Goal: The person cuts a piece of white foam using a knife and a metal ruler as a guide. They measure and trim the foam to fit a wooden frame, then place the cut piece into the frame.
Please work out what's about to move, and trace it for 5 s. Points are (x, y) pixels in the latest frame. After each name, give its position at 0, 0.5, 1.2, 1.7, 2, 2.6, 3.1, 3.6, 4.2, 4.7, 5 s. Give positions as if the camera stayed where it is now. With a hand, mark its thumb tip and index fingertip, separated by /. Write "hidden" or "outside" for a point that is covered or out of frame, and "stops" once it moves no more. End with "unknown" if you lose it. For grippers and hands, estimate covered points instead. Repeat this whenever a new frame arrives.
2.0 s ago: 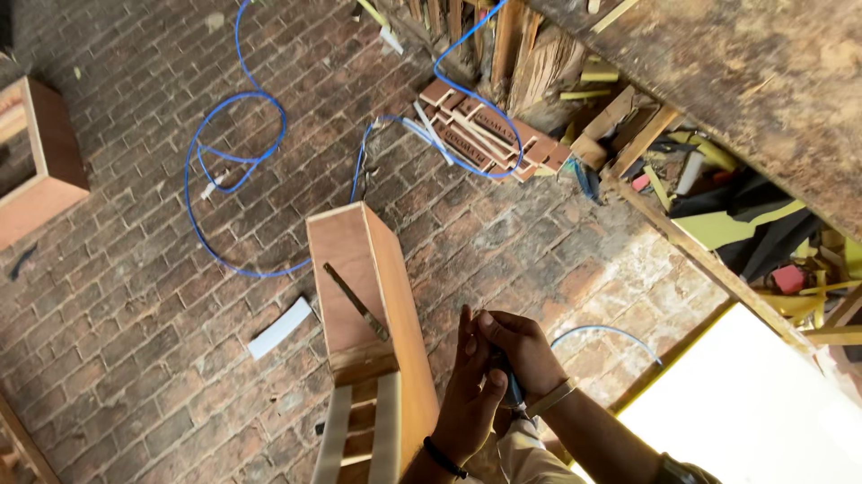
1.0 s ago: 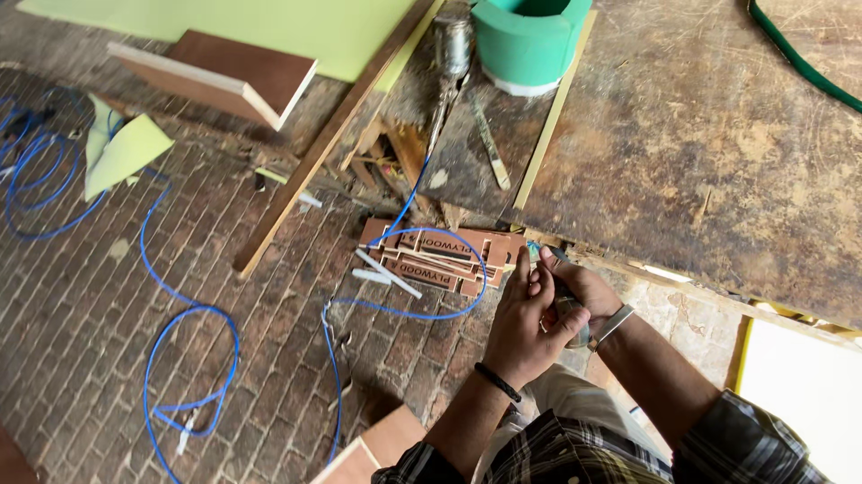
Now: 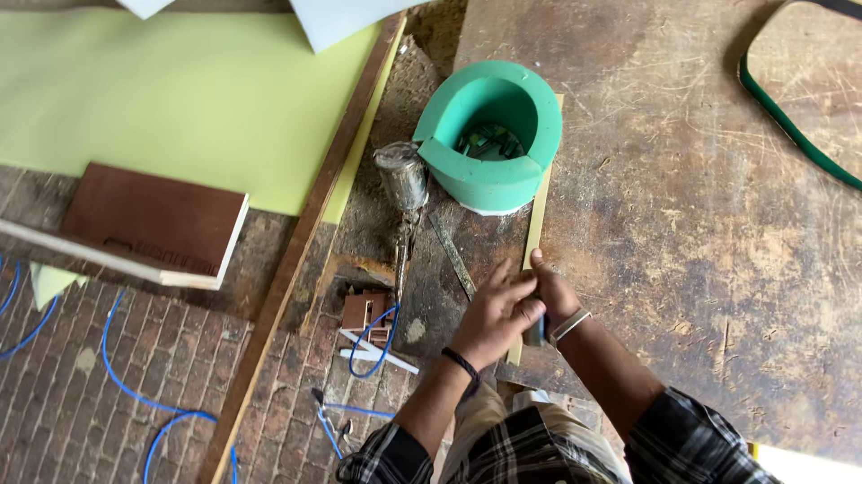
small tape measure: (535, 328) (450, 298) stops
flexible green and black trim strip: (778, 118) (778, 118) (778, 118) (778, 118) (778, 118) (727, 307) (519, 295) (340, 197) (239, 172) (265, 217) hidden
left hand: (538, 309)/(526, 279) (478, 189)/(483, 156) (579, 222)/(592, 183) (853, 255)/outside outside (811, 339)/(814, 345) (547, 317)/(512, 284) (209, 186)/(185, 164) (124, 173)/(123, 163) (425, 254)/(417, 233) (672, 353)/(686, 335)
right hand: (535, 254)/(518, 282) (511, 256)/(514, 255) (679, 361)/(673, 364) outside outside outside outside (682, 359)/(681, 343) (670, 404)/(668, 395) (689, 420)/(685, 411) (774, 480)/(767, 469)

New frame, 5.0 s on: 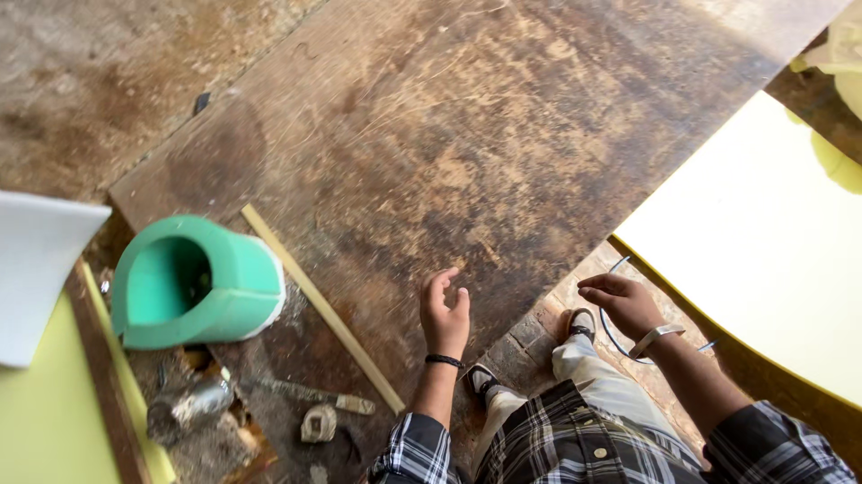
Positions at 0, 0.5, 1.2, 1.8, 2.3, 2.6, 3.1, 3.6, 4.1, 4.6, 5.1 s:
left hand: (460, 291)/(452, 274) (598, 199)/(592, 186) (716, 50)/(699, 29) outside outside outside outside outside outside/(843, 400) outside outside
right hand: (585, 293)/(582, 288) (753, 235)/(743, 234) (851, 71)/(838, 79) outside outside outside outside outside outside outside outside

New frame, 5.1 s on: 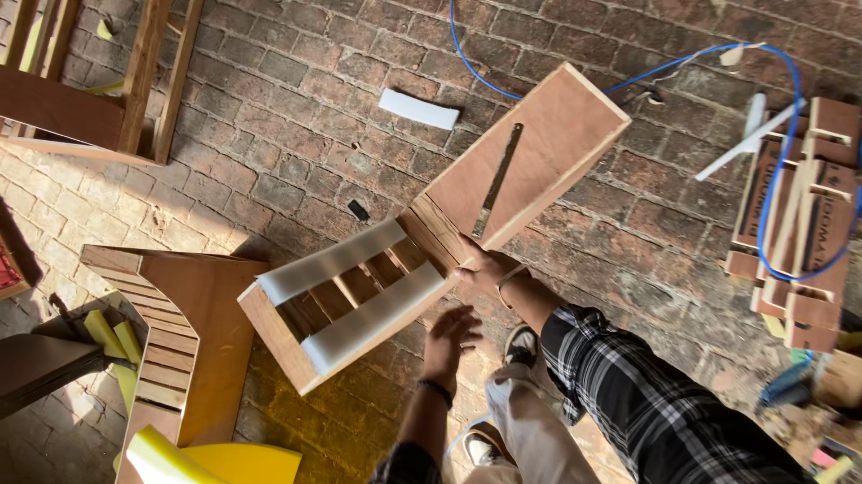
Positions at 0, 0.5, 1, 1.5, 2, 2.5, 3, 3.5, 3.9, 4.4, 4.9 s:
long dark metal blade: (498, 181) (498, 178) (805, 252) outside outside hidden hidden hidden hidden hidden hidden
curved plywood frame with white foam strips: (438, 235) (438, 235) (438, 235) (438, 235) (438, 235) (438, 235) (440, 235) (407, 198) (400, 189) (378, 205) (389, 200)
left hand: (466, 320)/(470, 310) (456, 349)/(461, 340) (550, 357)/(563, 344) outside (854, 352)/(832, 331) (447, 359)/(435, 348) (411, 332)/(366, 337) (338, 281)/(291, 301) (329, 257)/(305, 266) (311, 283)/(302, 288) (334, 304)/(318, 299)
right hand: (457, 274)/(467, 232) (480, 246)/(483, 239) (763, 336)/(761, 316) outside outside (571, 264)/(572, 250) (500, 242)/(508, 197) (464, 194)/(447, 152) (457, 161)/(440, 136) (530, 60)/(547, 60) (491, 54)/(510, 43)

